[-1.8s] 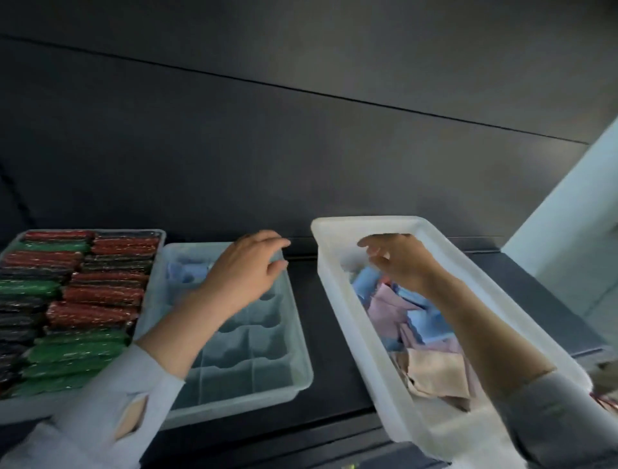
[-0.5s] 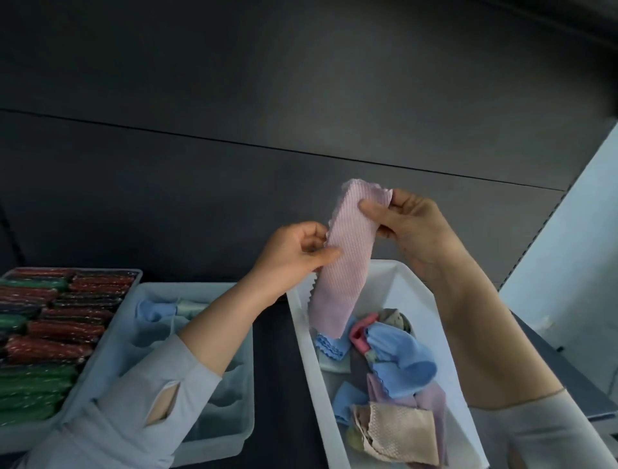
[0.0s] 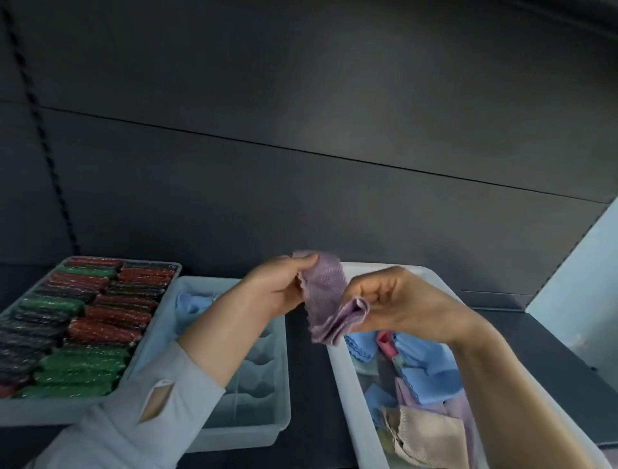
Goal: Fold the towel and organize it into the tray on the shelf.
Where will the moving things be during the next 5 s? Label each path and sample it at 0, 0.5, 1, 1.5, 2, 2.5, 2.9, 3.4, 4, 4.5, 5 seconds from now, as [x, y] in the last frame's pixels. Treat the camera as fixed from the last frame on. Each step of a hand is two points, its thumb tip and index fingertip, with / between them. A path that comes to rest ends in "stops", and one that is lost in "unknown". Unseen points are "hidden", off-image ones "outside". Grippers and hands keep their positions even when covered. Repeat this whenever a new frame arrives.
mauve cloth: [326, 295] [326, 275] [304, 278] [284, 301] [224, 322] [209, 306] [234, 294] [258, 297] [251, 301] [258, 305] [258, 305]
left hand: [318, 257]/[328, 260] [312, 256]/[327, 257] [297, 260]/[295, 248] [270, 262]/[284, 270] [226, 309]/[230, 296] [205, 312]/[212, 290] [197, 306]/[216, 288] [211, 302]/[232, 292] [225, 298]/[232, 296] [243, 294]/[249, 293] [360, 316]/[360, 302]
right hand: [350, 331]/[348, 322] [328, 256]/[336, 254] [315, 250]/[318, 257] [298, 281]/[295, 288] [239, 314]/[234, 302] [225, 298]/[212, 295] [240, 295]/[239, 290] [270, 296]/[264, 288] [261, 301]/[266, 301] [300, 283]/[291, 273] [431, 351]/[431, 341]

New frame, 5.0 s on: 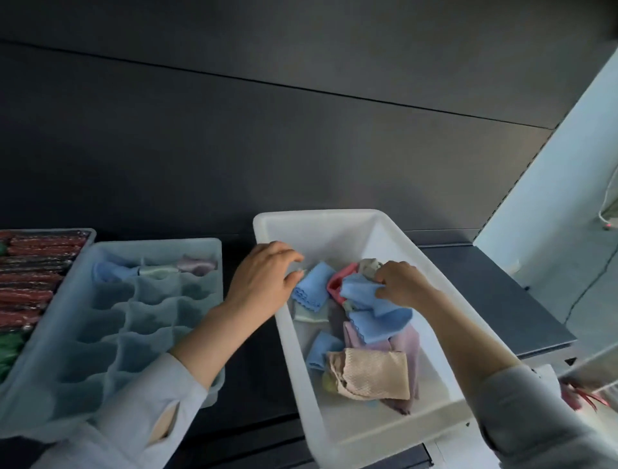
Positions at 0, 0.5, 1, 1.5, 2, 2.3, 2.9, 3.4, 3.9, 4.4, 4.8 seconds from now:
light blue cloth: [377, 309] [339, 265] [267, 275] [320, 287] [335, 278] [324, 269] [195, 262] [156, 240] [178, 219] [199, 222] [179, 219]
white plastic bin: [367, 329] [367, 329] [367, 329] [402, 325] [416, 291] stops
left hand: [301, 267]/[302, 251] [329, 233]/[325, 226] [257, 253]/[250, 265] [328, 272]/[326, 293] [334, 269]/[323, 252] [313, 243]/[311, 213] [158, 204]/[124, 161] [111, 130]/[151, 141] [166, 209]/[163, 204] [147, 182]/[169, 173] [167, 212]/[171, 208]
right hand: [379, 292]/[380, 283] [337, 229]/[331, 223] [319, 248]/[330, 225] [461, 279]/[457, 249] [423, 249]/[410, 230] [318, 228]/[309, 227] [210, 207]/[193, 179] [148, 179]/[160, 155] [174, 152]/[176, 180] [231, 206]/[193, 209] [211, 239]/[170, 202]

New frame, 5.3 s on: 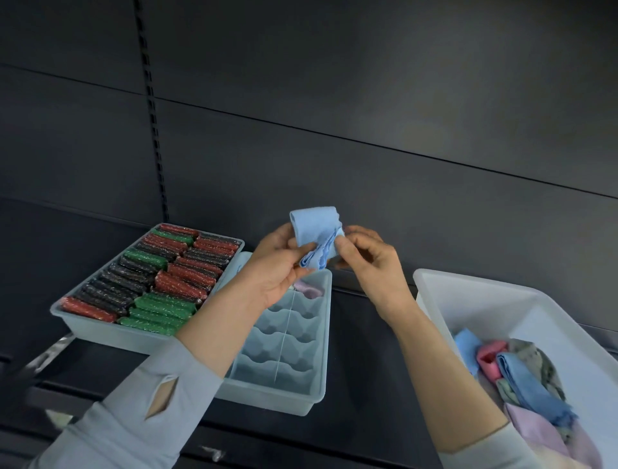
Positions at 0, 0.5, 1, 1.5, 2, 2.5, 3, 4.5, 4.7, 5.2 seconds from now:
light blue cloth: [317, 235] [321, 239] [315, 243] [290, 265] [258, 276] [240, 291] [240, 294] stops
blue scalloped cloth: [467, 349] [467, 349] [467, 349] [467, 349] [467, 349] [467, 349] [467, 349] [467, 349] [467, 356] [493, 331]
left hand: [318, 249]/[322, 230] [315, 250]/[306, 227] [304, 253]/[309, 235] [283, 267]/[287, 251] [222, 297]/[220, 279] [217, 298]/[216, 287] [215, 299]/[217, 288] [475, 349]/[470, 329] [470, 347]/[465, 335] [469, 341]/[464, 310]
right hand: [337, 242]/[329, 253] [337, 252]/[342, 248] [325, 254]/[331, 218] [299, 260]/[299, 257] [264, 284]/[267, 275] [241, 298]/[246, 290] [247, 290]/[251, 284] [530, 390]/[512, 379] [476, 379]/[470, 358] [509, 324]/[510, 325]

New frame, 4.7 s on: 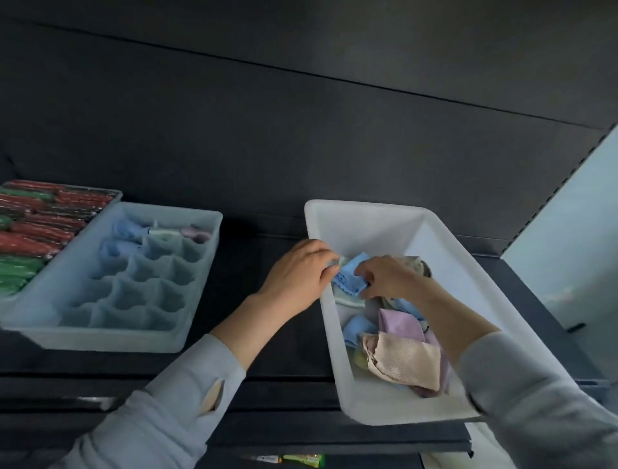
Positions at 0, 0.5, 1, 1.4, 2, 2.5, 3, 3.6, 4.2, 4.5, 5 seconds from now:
blue scalloped cloth: [351, 275] [361, 246] [335, 221] [245, 226] [148, 189] [115, 211] [163, 222] [157, 248] stops
darker blue cloth: [408, 307] [408, 307] [408, 307] [408, 307] [408, 307] [408, 307] [408, 307] [408, 307] [408, 307] [411, 293] [374, 250]
left hand: [336, 262]/[337, 253] [332, 256]/[332, 229] [308, 209]/[309, 207] [233, 222]/[243, 219] [144, 200]/[149, 182] [99, 193]/[112, 192] [104, 228]/[112, 209] [110, 243]/[126, 244] [209, 239]/[220, 226] [335, 256]/[339, 245] [365, 246]/[353, 214]
right hand: [360, 294]/[358, 277] [380, 238]/[378, 238] [340, 201]/[342, 200] [252, 237]/[243, 234] [145, 203]/[167, 198] [139, 206]/[100, 198] [161, 228]/[164, 224] [156, 250]/[165, 244] [321, 233]/[318, 220] [423, 278]/[397, 264] [383, 235]/[385, 227]

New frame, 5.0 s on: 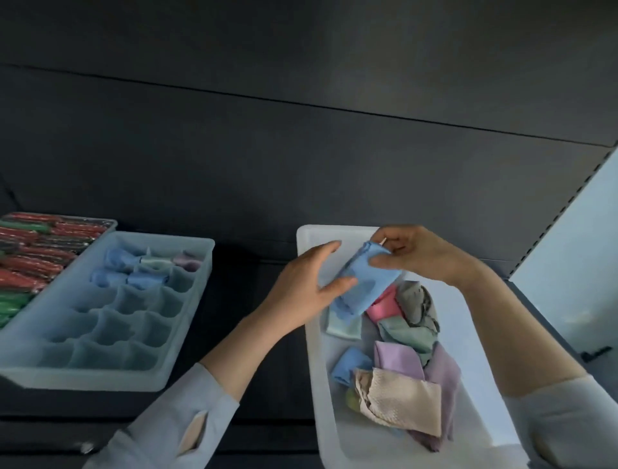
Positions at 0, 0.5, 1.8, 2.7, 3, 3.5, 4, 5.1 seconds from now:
darker blue cloth: [365, 279] [294, 253] [222, 243] [175, 274] [174, 278] stops
pale green cloth: [344, 325] [344, 325] [344, 325] [344, 325] [344, 325] [344, 325] [344, 325] [329, 263]
left hand: [352, 277]/[341, 243] [291, 233]/[298, 236] [207, 235]/[213, 225] [139, 280]/[156, 269] [135, 282]/[151, 274] [137, 283]/[155, 271] [251, 270]/[262, 255] [326, 256]/[333, 251]
right hand: [373, 264]/[374, 256] [318, 274]/[295, 244] [246, 242]/[226, 241] [188, 267]/[180, 260] [186, 274]/[182, 262] [178, 273]/[180, 267] [376, 266]/[366, 262] [344, 225]/[331, 204]

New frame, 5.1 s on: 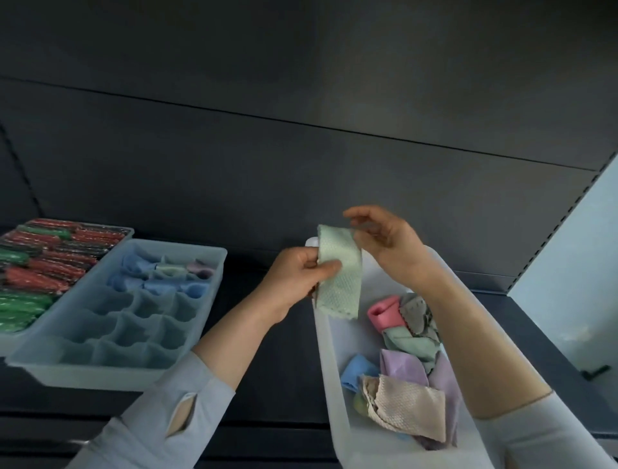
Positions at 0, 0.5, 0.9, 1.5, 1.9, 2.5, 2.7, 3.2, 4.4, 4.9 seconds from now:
pale green cloth: [339, 272] [269, 252] [250, 241] [218, 255] [180, 253] [105, 281] [90, 293] [77, 298] [116, 302] [116, 302]
light pink cloth: [403, 366] [403, 366] hidden hidden hidden hidden hidden hidden [407, 358] [388, 281]
left hand: [339, 264]/[345, 260] [277, 251]/[283, 243] [262, 249]/[266, 239] [205, 244]/[225, 242] [183, 255]/[185, 233] [68, 303]/[74, 288] [68, 303]/[74, 292] [69, 302]/[76, 292] [389, 324]/[390, 303] [375, 280]/[379, 269]
right hand: [355, 236]/[344, 216] [282, 263]/[279, 257] [265, 253]/[282, 249] [247, 255]/[233, 254] [189, 260]/[195, 251] [125, 292]/[127, 278] [110, 302]/[110, 292] [111, 307]/[116, 300] [403, 336]/[405, 328] [408, 291]/[419, 274]

